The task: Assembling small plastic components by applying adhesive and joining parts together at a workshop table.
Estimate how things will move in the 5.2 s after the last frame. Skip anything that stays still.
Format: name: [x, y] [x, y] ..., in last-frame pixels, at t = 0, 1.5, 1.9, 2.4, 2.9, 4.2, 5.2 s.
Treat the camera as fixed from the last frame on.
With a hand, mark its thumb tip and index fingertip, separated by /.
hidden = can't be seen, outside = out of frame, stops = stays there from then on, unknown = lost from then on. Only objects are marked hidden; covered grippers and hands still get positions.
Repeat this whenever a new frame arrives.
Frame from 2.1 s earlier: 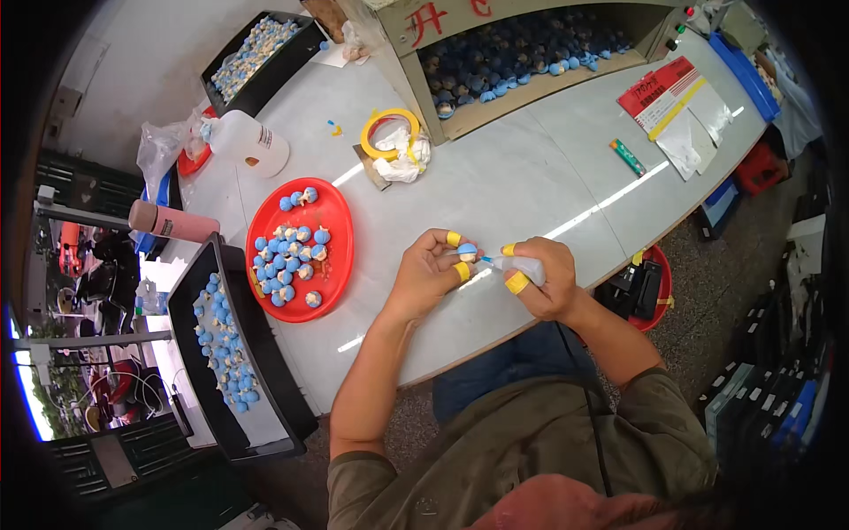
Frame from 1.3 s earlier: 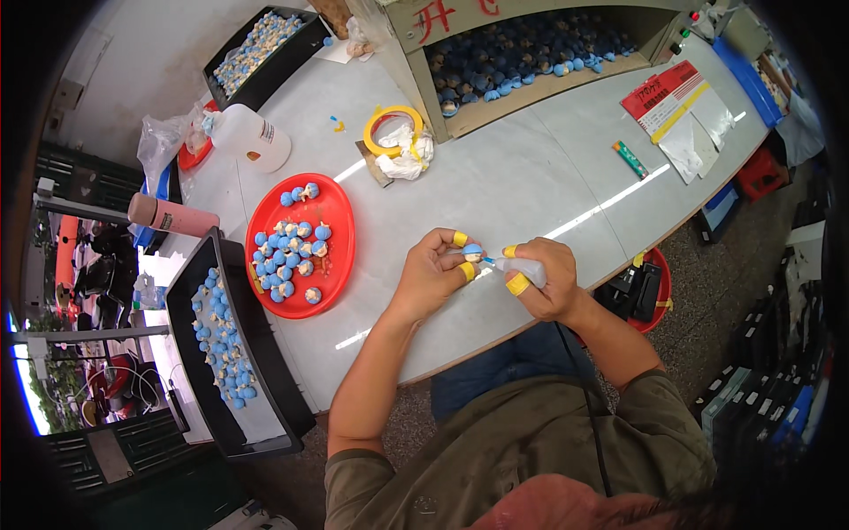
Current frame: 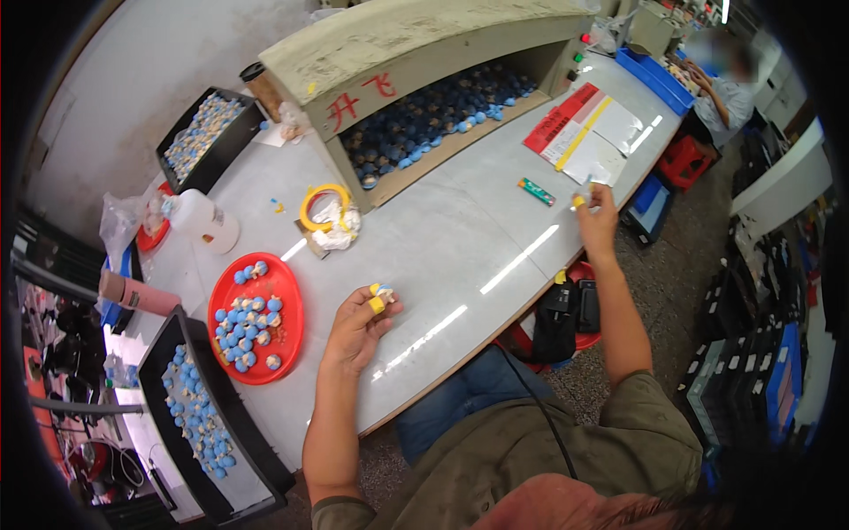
blue and cream toy head: [385, 294] [375, 279] [378, 280] [377, 277] [382, 279] [385, 279] [391, 278]
left hand: [383, 295]/[385, 289] [375, 282]/[375, 276] [371, 281]/[373, 276] [365, 279]/[375, 267] [371, 281]/[377, 272] [347, 278]/[383, 272] [385, 286]/[383, 274]
right hand: [577, 195]/[588, 187] [386, 271]/[379, 256] [382, 278]/[376, 263] [385, 271]/[377, 256] [389, 279]/[383, 263] [390, 276]/[383, 259] [396, 274]/[389, 260]

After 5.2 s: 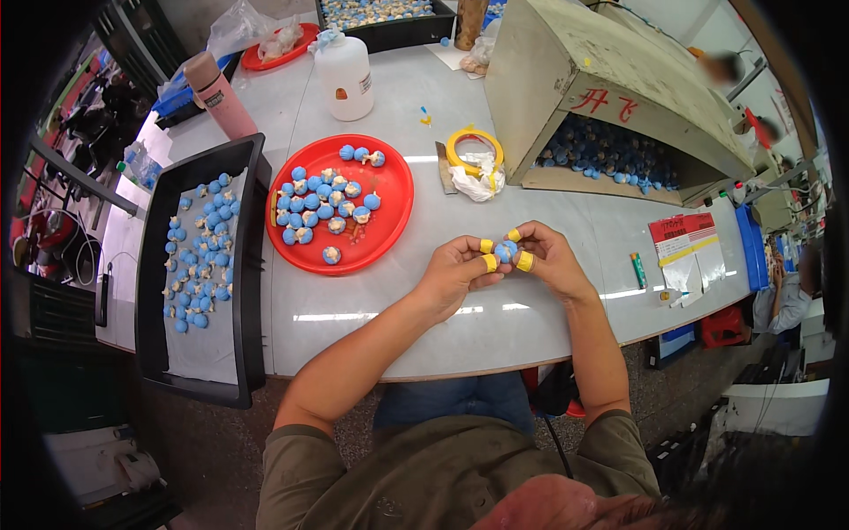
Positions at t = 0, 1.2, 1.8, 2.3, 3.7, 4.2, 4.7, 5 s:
blue and cream toy head: [503, 254] [490, 250] [496, 255] [500, 259] [530, 302] [561, 283] hidden hidden
small blue plastic cap piece: [508, 248] [541, 225] [533, 218] stops
left hand: [494, 257]/[495, 245] [480, 247]/[490, 236] [482, 249]/[490, 234] [489, 256]/[493, 235] [520, 313]/[512, 309] [512, 286]/[517, 293] [499, 274]/[501, 276] [496, 262]/[502, 273]
right hand: [513, 255]/[510, 237] [542, 231]/[550, 213] [513, 268]/[515, 249] [515, 267]/[518, 251] [535, 303]/[547, 286] [561, 289]/[575, 264] unknown

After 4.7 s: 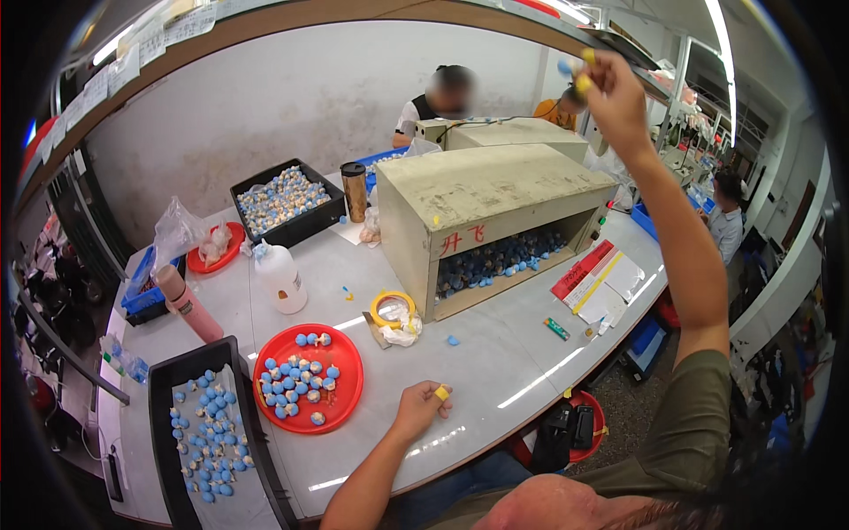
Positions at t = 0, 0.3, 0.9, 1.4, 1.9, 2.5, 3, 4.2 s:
left hand: [446, 389]/[449, 390] [439, 383]/[448, 388] [441, 376]/[447, 383] [361, 444]/[446, 414] [352, 442]/[360, 445] [342, 443]/[347, 436] [355, 439]/[360, 436] [357, 444]/[360, 443]
right hand: [582, 78]/[582, 60] outside [555, 208]/[552, 196] [503, 388]/[503, 385] [495, 381]/[493, 377] [496, 380]/[495, 376] [502, 377]/[501, 374] [586, 329]/[605, 317]

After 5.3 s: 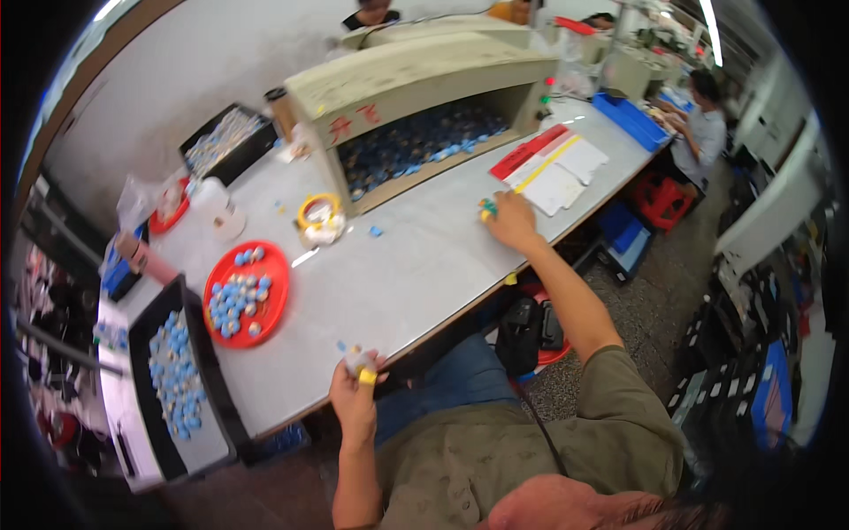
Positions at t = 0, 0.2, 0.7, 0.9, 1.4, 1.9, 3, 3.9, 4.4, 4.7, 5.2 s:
small glue bottle with blue needle tip: [357, 362] [332, 398] [313, 451] [319, 476] [346, 467] [348, 459] stops
green lighter: [488, 208] [467, 229] [402, 292] [360, 443] [338, 437] stops
left hand: [372, 357]/[364, 341] [339, 396]/[329, 384] [321, 445]/[309, 434] [326, 468]/[319, 461] [358, 462]/[352, 457] [360, 457]/[356, 452] stops
right hand: [491, 211]/[496, 199] [485, 214]/[485, 206] [405, 304]/[399, 293] [361, 440]/[362, 434] [329, 426]/[348, 438] [336, 425]/[351, 434] [339, 426]/[349, 434] stops

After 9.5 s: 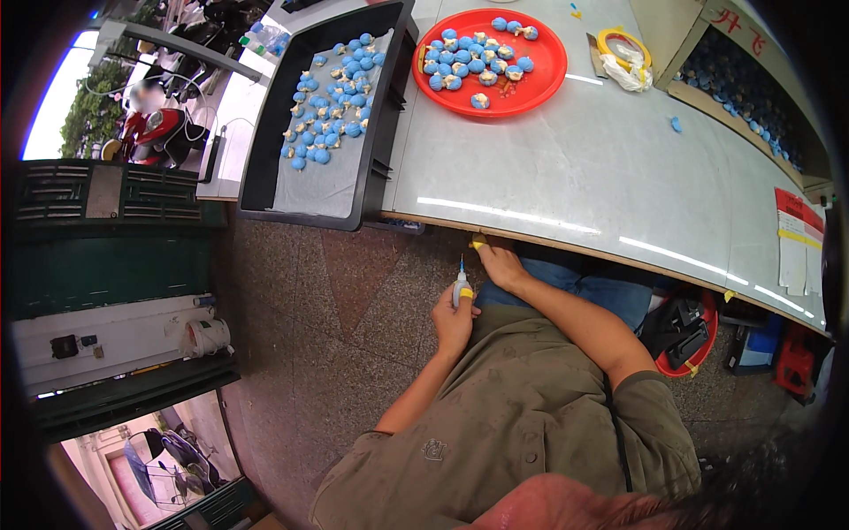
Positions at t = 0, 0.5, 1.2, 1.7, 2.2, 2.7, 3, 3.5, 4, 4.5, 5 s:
small glue bottle with blue needle tip: [462, 289] [447, 281] [443, 280] [436, 280] [444, 280] [571, 237] [646, 213] [708, 210] stops
small blue plastic cap piece: [675, 125] [675, 125] [675, 125] [675, 125] [675, 125] [675, 125] [675, 125] [675, 125] [671, 119] [731, 150] [731, 150]
green lighter: [476, 245] hidden hidden [479, 246] [622, 247] [771, 260] stops
left hand: [467, 291]/[467, 283] [451, 279]/[457, 281] [446, 279]/[451, 280] [442, 282]/[445, 279] [449, 287]/[450, 280] [579, 250]/[582, 231] [649, 228]/[640, 212] [658, 175]/[652, 152] [665, 128]/[656, 100] [689, 73]/[687, 69] [691, 91]/[693, 83]
right hand: [480, 250]/[484, 256] [488, 231]/[488, 244] [489, 233]/[489, 246] [478, 250]/[481, 252] [629, 257]/[634, 239] [779, 260]/[788, 261] [670, 235]/[682, 215] [703, 212]/[708, 205] [701, 210]/[709, 207] stops

